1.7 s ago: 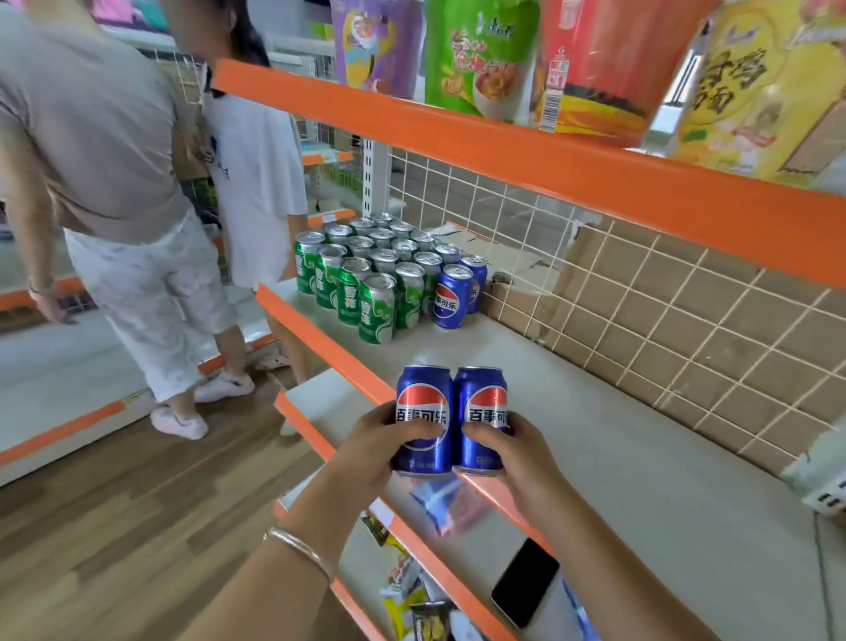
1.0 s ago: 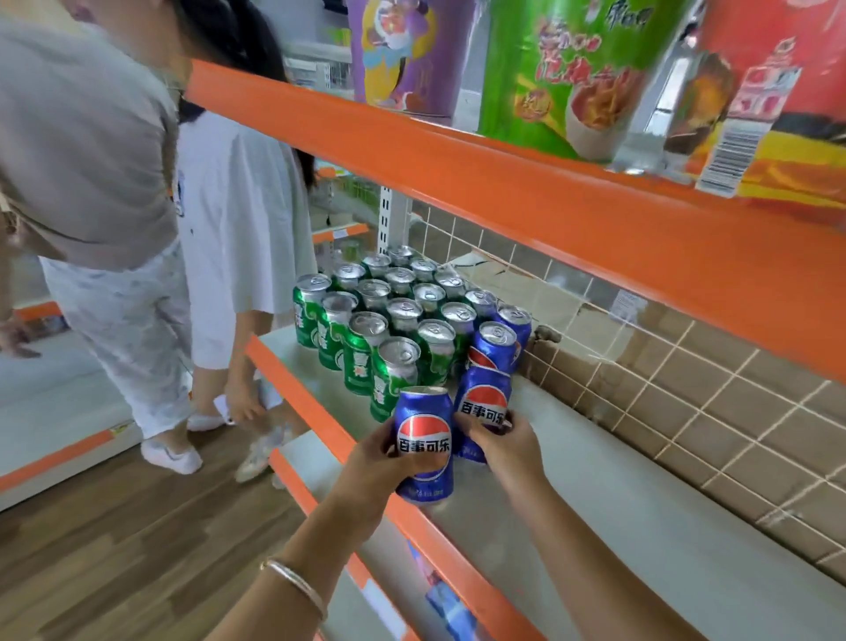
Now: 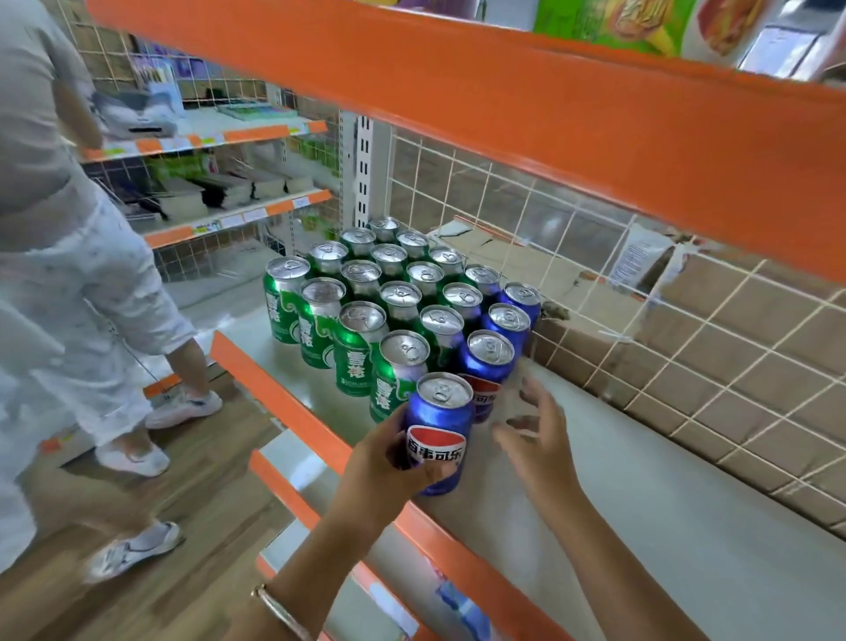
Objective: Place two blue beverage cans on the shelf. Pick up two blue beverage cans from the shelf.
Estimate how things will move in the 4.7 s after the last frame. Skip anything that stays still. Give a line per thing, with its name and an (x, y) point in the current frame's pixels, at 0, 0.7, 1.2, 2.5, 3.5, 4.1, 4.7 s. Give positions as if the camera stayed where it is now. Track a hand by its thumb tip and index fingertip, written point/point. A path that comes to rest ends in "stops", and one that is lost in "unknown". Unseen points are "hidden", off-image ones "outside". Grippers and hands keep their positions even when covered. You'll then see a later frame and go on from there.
blue Pepsi can: (439, 434) (462, 418) (449, 410) stops
left hand: (453, 479)/(436, 415) (453, 465)/(443, 414) (461, 488)/(476, 475) unknown
right hand: (485, 424)/(504, 379) (444, 465)/(470, 409) (463, 463)/(499, 412) unknown

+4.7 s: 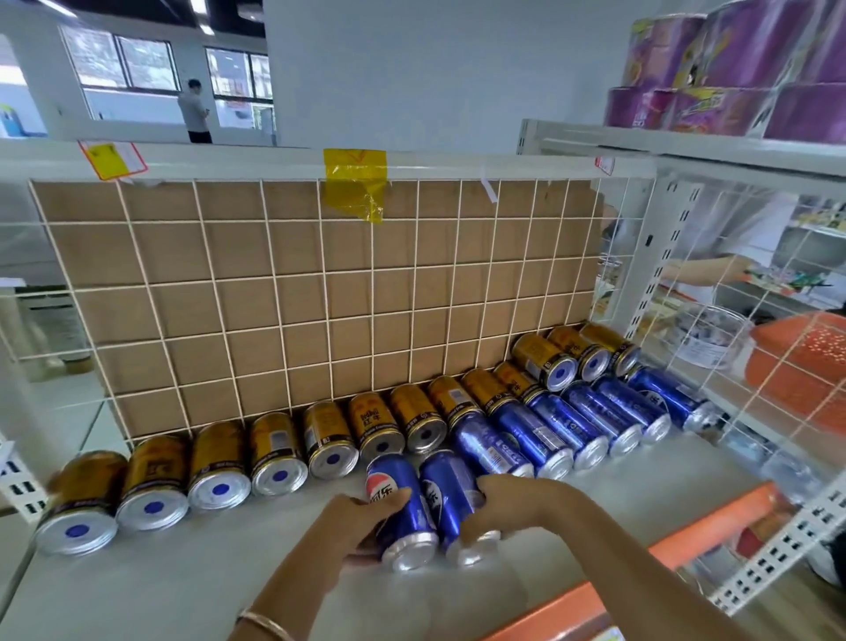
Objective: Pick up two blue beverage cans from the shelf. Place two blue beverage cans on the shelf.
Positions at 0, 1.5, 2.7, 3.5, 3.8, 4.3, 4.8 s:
blue Pepsi can: (400, 510) outside hidden hidden hidden hidden outside
blue Pepsi can: (456, 505) outside hidden outside outside outside outside
left hand: (411, 493)/(392, 517) outside unknown
right hand: (452, 534)/(476, 519) outside unknown

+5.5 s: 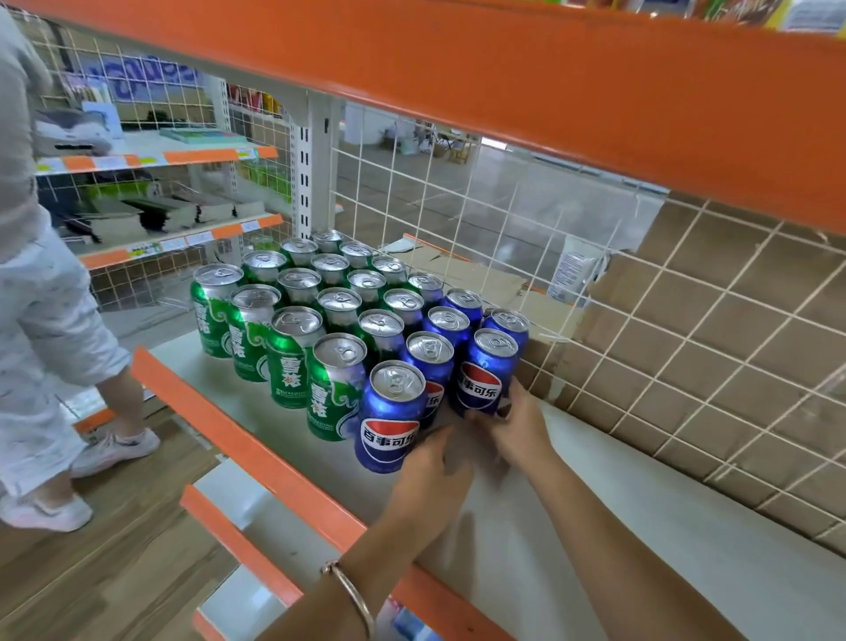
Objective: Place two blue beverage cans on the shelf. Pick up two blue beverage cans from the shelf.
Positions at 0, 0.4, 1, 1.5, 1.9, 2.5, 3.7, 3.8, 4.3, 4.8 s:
left hand: (462, 462)/(462, 424) (546, 469)/(515, 425) outside/(812, 545) unknown
right hand: (459, 414)/(485, 374) (531, 457)/(561, 410) outside unknown

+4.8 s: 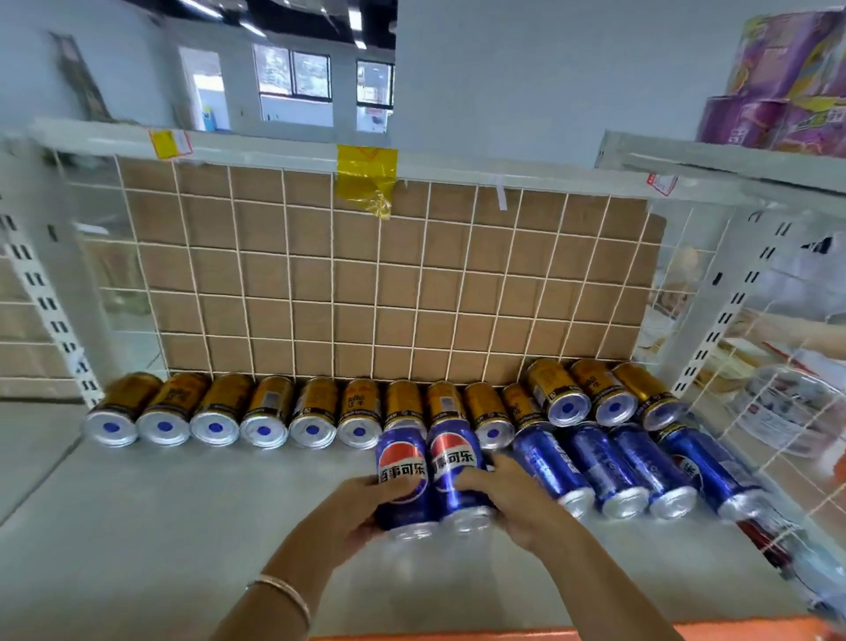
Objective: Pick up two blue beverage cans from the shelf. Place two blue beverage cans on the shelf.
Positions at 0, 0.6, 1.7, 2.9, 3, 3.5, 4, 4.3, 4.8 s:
blue Pepsi can: (404, 481) (89, 557) outside outside outside outside outside outside outside
blue Pepsi can: (459, 474) (171, 513) outside outside outside outside outside stops
left hand: (423, 491)/(416, 484) (118, 568)/(133, 531) outside outside outside outside outside outside outside
right hand: (447, 489)/(454, 461) (151, 570)/(164, 500) outside outside outside outside outside outside outside

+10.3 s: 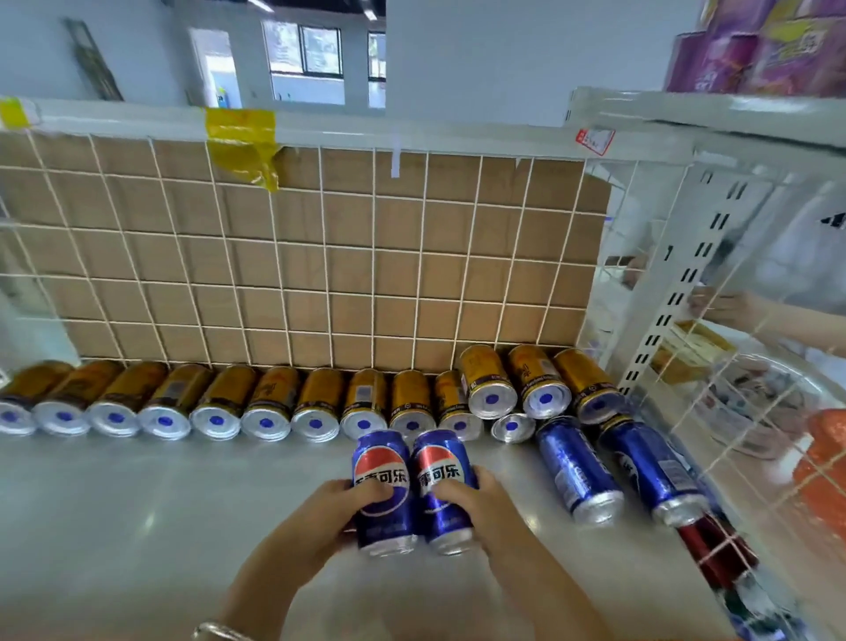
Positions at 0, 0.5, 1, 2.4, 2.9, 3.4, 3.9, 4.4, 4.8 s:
blue Pepsi can: (383, 492) (145, 549) outside outside outside outside outside outside outside
blue Pepsi can: (446, 489) (223, 533) outside outside outside outside outside outside outside
left hand: (400, 499)/(398, 493) (152, 565)/(184, 517) outside outside outside outside outside outside outside
right hand: (425, 498)/(429, 479) (206, 580)/(219, 514) outside outside outside outside outside outside outside

